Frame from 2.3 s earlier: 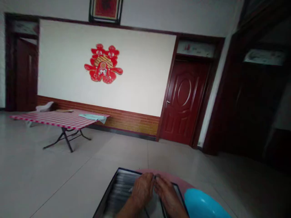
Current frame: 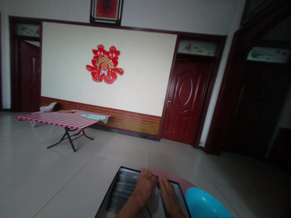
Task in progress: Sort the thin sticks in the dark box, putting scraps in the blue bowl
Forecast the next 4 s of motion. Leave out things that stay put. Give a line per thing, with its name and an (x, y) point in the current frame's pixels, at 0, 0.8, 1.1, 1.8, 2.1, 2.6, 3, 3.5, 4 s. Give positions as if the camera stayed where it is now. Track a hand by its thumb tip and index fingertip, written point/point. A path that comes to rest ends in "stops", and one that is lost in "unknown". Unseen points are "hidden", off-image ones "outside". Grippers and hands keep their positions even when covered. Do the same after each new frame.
clear pen barrel: (156, 178) (155, 178) (154, 179) (156, 179) (154, 179) (153, 167) (146, 167) (151, 175) (153, 176)
left hand: (154, 182)/(157, 182) (153, 182)/(155, 184) (152, 183)/(155, 184) (152, 183)/(154, 183) (153, 183)/(155, 182) (151, 174)/(152, 176) (148, 170)/(147, 162) (149, 175)/(150, 170) (150, 179)/(153, 177)
right hand: (159, 176)/(157, 182) (159, 175)/(156, 185) (157, 177)/(155, 185) (158, 176)/(155, 185) (157, 177)/(156, 187) (163, 173)/(159, 179) (149, 183)/(147, 187) (163, 179)/(158, 176) outside

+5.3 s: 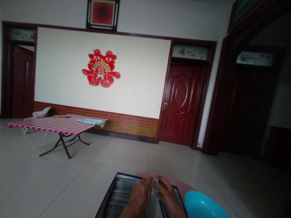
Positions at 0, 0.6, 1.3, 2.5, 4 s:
clear pen barrel: (151, 181) (152, 184) (151, 182) (152, 185) (130, 206)
left hand: (149, 185)/(154, 181) (151, 188)/(156, 185) (150, 187)/(154, 189) (150, 194)/(153, 193) (125, 215)/outside
right hand: (157, 182)/(156, 177) (160, 182)/(159, 178) (158, 182)/(157, 178) (158, 186)/(158, 186) (150, 201)/(147, 207)

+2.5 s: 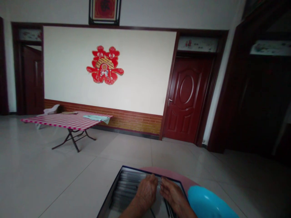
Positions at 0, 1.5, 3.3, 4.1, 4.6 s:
clear pen barrel: (156, 178) (135, 196) hidden hidden hidden
thin black pen refill: (153, 213) (153, 213) (150, 209) (164, 170) (160, 174)
left hand: (154, 187)/(157, 186) (130, 204)/(130, 209) unknown
right hand: (162, 179)/(162, 179) (154, 193)/(151, 198) (160, 215)/(155, 208) (167, 170)/(165, 168) (171, 170)/(166, 172)

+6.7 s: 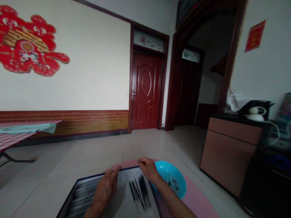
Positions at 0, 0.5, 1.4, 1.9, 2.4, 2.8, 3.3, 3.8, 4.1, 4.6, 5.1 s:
clear pen barrel: (118, 170) (119, 170) (116, 171) (117, 171) (118, 172) (118, 172) (119, 172) (120, 175) stops
small pen tip: hidden hidden (140, 164) (120, 170) (122, 170) (120, 171) (122, 172) hidden hidden hidden hidden
left hand: (115, 176)/(120, 167) (115, 176)/(120, 168) (116, 175)/(119, 168) (116, 175)/(120, 170) (116, 176)/(121, 173) (116, 178)/(121, 172) (118, 176)/(122, 172) (119, 178)/(122, 178) (121, 179)/(122, 180) (119, 180)/(122, 179) (118, 180)/(121, 180)
right hand: (141, 165)/(136, 163) (172, 178)/(170, 180) (145, 166)/(142, 162) (120, 172)/(121, 170) (122, 171)/(122, 168) (121, 173)/(121, 170) (122, 174)/(121, 172) (123, 172)/(123, 179) (123, 169)/(123, 183) (122, 173)/(121, 178) (122, 173)/(121, 180)

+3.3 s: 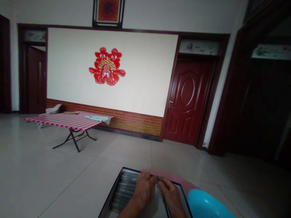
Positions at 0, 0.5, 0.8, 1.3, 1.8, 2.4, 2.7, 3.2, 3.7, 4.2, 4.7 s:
clear pen barrel: (156, 178) (157, 182) (157, 181) (156, 182) (156, 182) (156, 183) (157, 183) (156, 183) (157, 180) (158, 179) (148, 173)
left hand: (154, 182)/(158, 179) (156, 185)/(158, 186) (157, 187)/(158, 188) (155, 186)/(157, 187) (155, 186)/(156, 187) (155, 186)/(157, 187) (154, 185)/(157, 186) (155, 186)/(157, 189) (155, 183)/(157, 178) (155, 182)/(156, 176) (151, 174)/(149, 171)
right hand: (159, 181)/(157, 179) (161, 181)/(159, 187) (161, 178)/(159, 192) (160, 181)/(157, 185) (160, 181)/(157, 187) (160, 181)/(158, 189) (161, 180)/(159, 189) (160, 181)/(158, 191) (164, 178)/(159, 191) (165, 178)/(159, 188) (155, 182)/(151, 195)

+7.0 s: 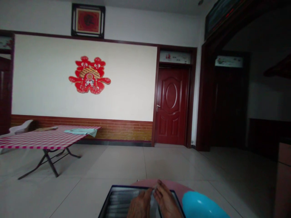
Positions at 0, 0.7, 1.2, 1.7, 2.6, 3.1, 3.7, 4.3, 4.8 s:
clear pen barrel: (151, 190) (149, 193) (149, 192) (149, 193) (129, 211) hidden hidden hidden hidden
clear pen barrel: hidden hidden hidden hidden hidden hidden hidden outside (137, 195)
left hand: (149, 199)/(154, 190) (147, 198)/(151, 197) (147, 198)/(149, 201) (147, 199)/(150, 204) outside outside outside outside (142, 190)/(142, 194)
right hand: (159, 186)/(158, 182) (155, 188)/(154, 183) (155, 187)/(153, 182) (153, 188)/(152, 190) (153, 189)/(151, 188) (147, 202)/(145, 205) outside outside (148, 213)/(145, 214)

